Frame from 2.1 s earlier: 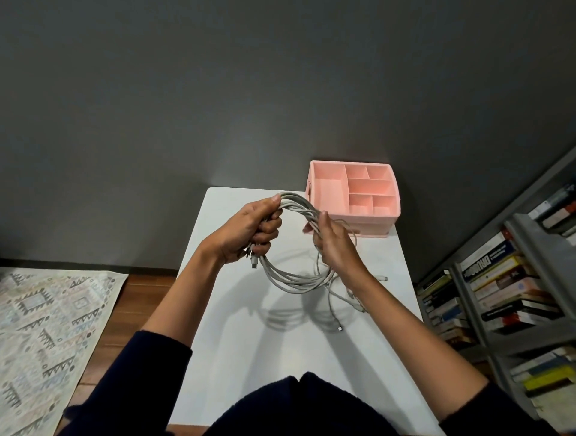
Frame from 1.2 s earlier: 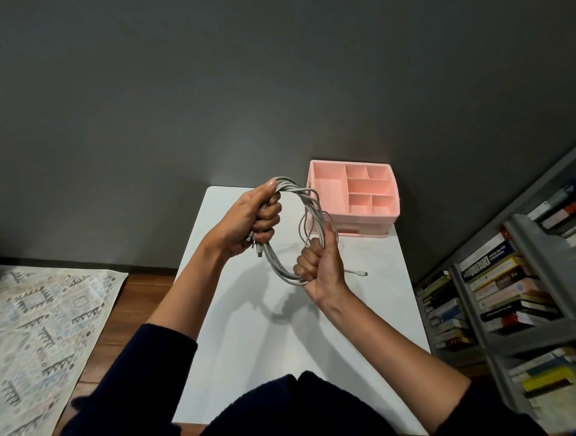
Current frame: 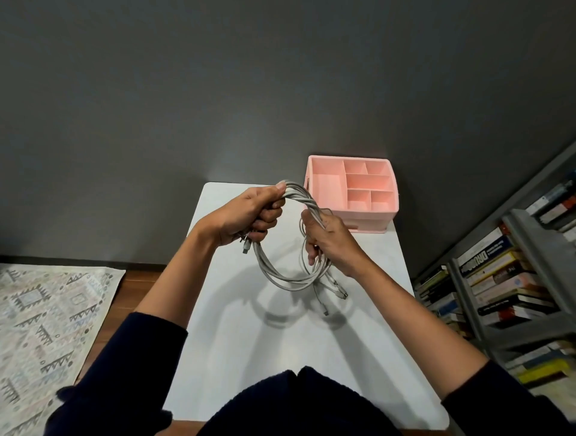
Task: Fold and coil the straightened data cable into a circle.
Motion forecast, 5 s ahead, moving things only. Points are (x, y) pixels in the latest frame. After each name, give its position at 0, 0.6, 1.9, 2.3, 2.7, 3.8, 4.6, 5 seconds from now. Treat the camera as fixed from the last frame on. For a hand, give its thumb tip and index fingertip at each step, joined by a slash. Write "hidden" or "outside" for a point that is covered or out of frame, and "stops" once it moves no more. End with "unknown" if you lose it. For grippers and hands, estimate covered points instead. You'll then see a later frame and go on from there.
bundle of light grey data cables: (308, 202) (306, 204) (298, 210) (298, 214) (295, 213) (299, 218) (285, 215) (279, 215)
left hand: (286, 183)/(271, 203) (283, 190)/(268, 211) (273, 187)/(251, 204) (278, 189)/(256, 206) (274, 187)/(251, 203) (281, 189)/(261, 207) (268, 188)/(250, 206) (260, 190)/(242, 208)
right hand: (300, 211)/(308, 233) (320, 204)/(339, 249) (312, 209)/(313, 225) (315, 211)/(333, 229) (323, 208)/(325, 224) (348, 212)/(341, 239) (360, 245)/(359, 256) (361, 228)/(352, 229)

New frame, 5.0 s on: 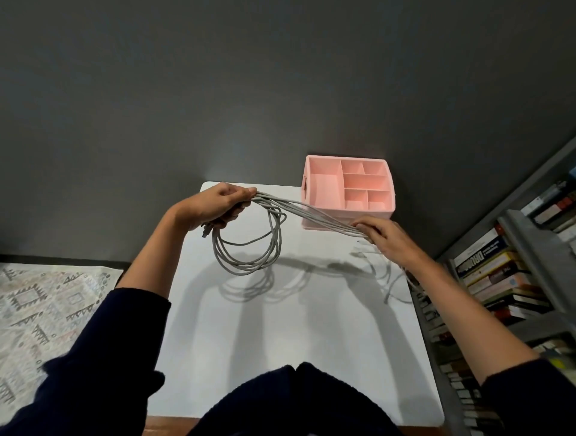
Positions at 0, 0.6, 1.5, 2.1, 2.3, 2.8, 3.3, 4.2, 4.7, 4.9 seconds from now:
bundle of light grey data cables: (275, 213) (272, 213) (277, 226) (279, 211) (275, 208) (261, 204) (255, 204) (255, 205) (249, 202) (249, 204)
left hand: (257, 188)/(239, 205) (252, 187)/(235, 204) (264, 203)/(247, 219) (264, 185)/(244, 200) (259, 182)/(236, 197) (241, 176)/(222, 195) (232, 177)/(218, 196) (235, 179)/(221, 196) (226, 177)/(210, 195) (226, 179)/(209, 197)
right hand: (357, 226)/(348, 227) (353, 221)/(354, 230) (365, 242)/(360, 254) (364, 233)/(390, 244) (377, 245)/(372, 250) (374, 230)/(374, 247) (386, 230)/(382, 243) (374, 239)/(370, 246) (377, 236)/(391, 254) (385, 253)/(378, 260)

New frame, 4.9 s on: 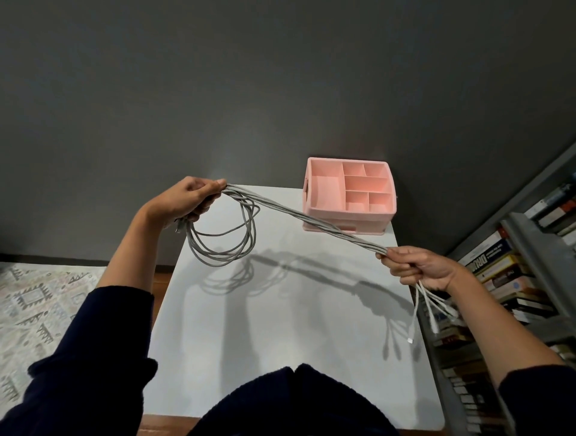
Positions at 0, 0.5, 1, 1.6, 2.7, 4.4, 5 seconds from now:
bundle of light grey data cables: (249, 205) (250, 206) (247, 208) (249, 207) (251, 198) (281, 194) (350, 232)
left hand: (227, 180)/(210, 198) (226, 181)/(211, 200) (224, 183)/(207, 202) (228, 183)/(214, 201) (220, 169)/(211, 190) (232, 173)/(223, 194) (314, 208)/(301, 227)
right hand: (384, 255)/(378, 262) (377, 235)/(376, 254) (388, 251)/(386, 254) (388, 231)/(389, 251) (372, 257)/(372, 260) (377, 216)/(381, 223) unknown

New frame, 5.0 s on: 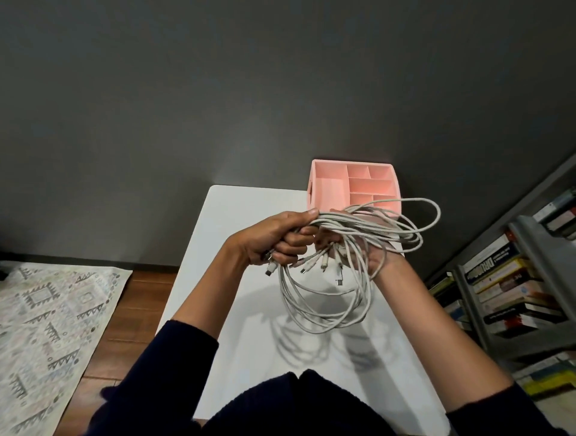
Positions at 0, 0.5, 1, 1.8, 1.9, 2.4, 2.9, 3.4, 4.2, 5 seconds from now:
bundle of light grey data cables: (354, 236) (355, 236) (347, 237) (306, 218) (302, 219) (268, 230) (229, 226) (260, 205) (323, 189) (317, 188)
left hand: (318, 211)/(305, 230) (324, 210)/(307, 230) (327, 206)/(307, 224) (290, 185)/(281, 207) (284, 189)/(275, 211) (255, 212)/(250, 232) (182, 204)/(183, 212) (227, 171)/(224, 191) (284, 157)/(275, 179) (278, 164)/(277, 188)

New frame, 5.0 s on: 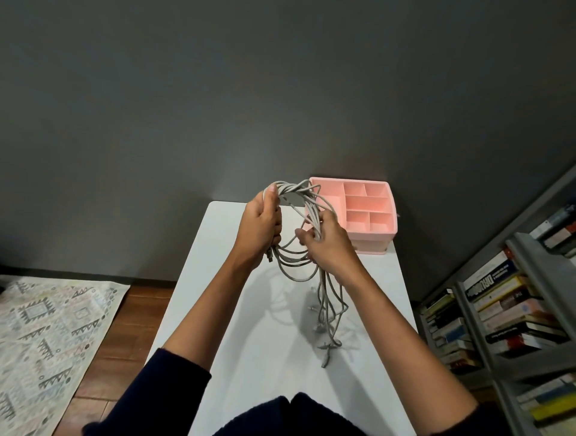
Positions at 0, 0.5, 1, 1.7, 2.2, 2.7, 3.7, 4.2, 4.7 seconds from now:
bundle of light grey data cables: (311, 208) (314, 206) (306, 211) (289, 206) (289, 226) (318, 221) (322, 215) stops
left hand: (273, 184)/(271, 208) (264, 186)/(254, 210) (256, 175)/(250, 200) (252, 176)/(250, 199) (268, 205)/(259, 227) (266, 202)/(256, 224) (275, 272)/(278, 259) (281, 237)/(271, 260) (282, 235)/(267, 243)
right hand: (298, 227)/(308, 220) (312, 219)/(312, 220) (309, 258)/(318, 238) (294, 231)/(294, 232) (290, 228)/(307, 243) (329, 197)/(327, 226) (343, 196)/(346, 225) (342, 196)/(353, 220) (336, 198)/(345, 220)

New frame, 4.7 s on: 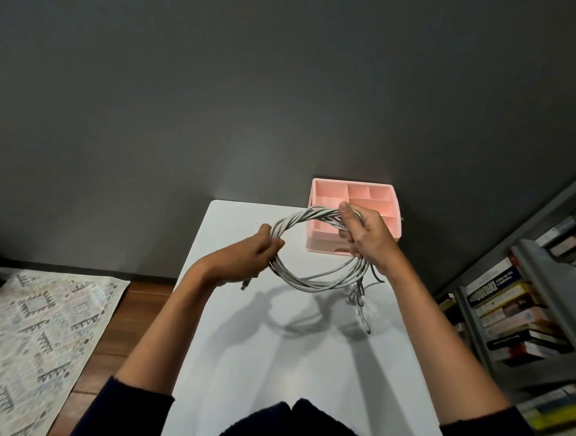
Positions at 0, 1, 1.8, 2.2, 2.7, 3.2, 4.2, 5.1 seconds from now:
bundle of light grey data cables: (329, 218) (328, 232) (327, 244) (319, 252) (312, 255) (312, 264) (295, 232) (284, 215)
left hand: (284, 240)/(269, 248) (281, 230)/(298, 290) (308, 231)/(293, 251) (309, 235)/(297, 249) (310, 247)/(292, 250) (315, 250)/(295, 258) (281, 203)/(266, 222) (260, 184)/(251, 205)
right hand: (341, 203)/(349, 226) (341, 215)/(345, 243) (321, 220)/(315, 244) (320, 230)/(328, 232) (323, 237)/(330, 253) (319, 244)/(338, 265) (331, 260)/(343, 263) (332, 238)/(329, 237)

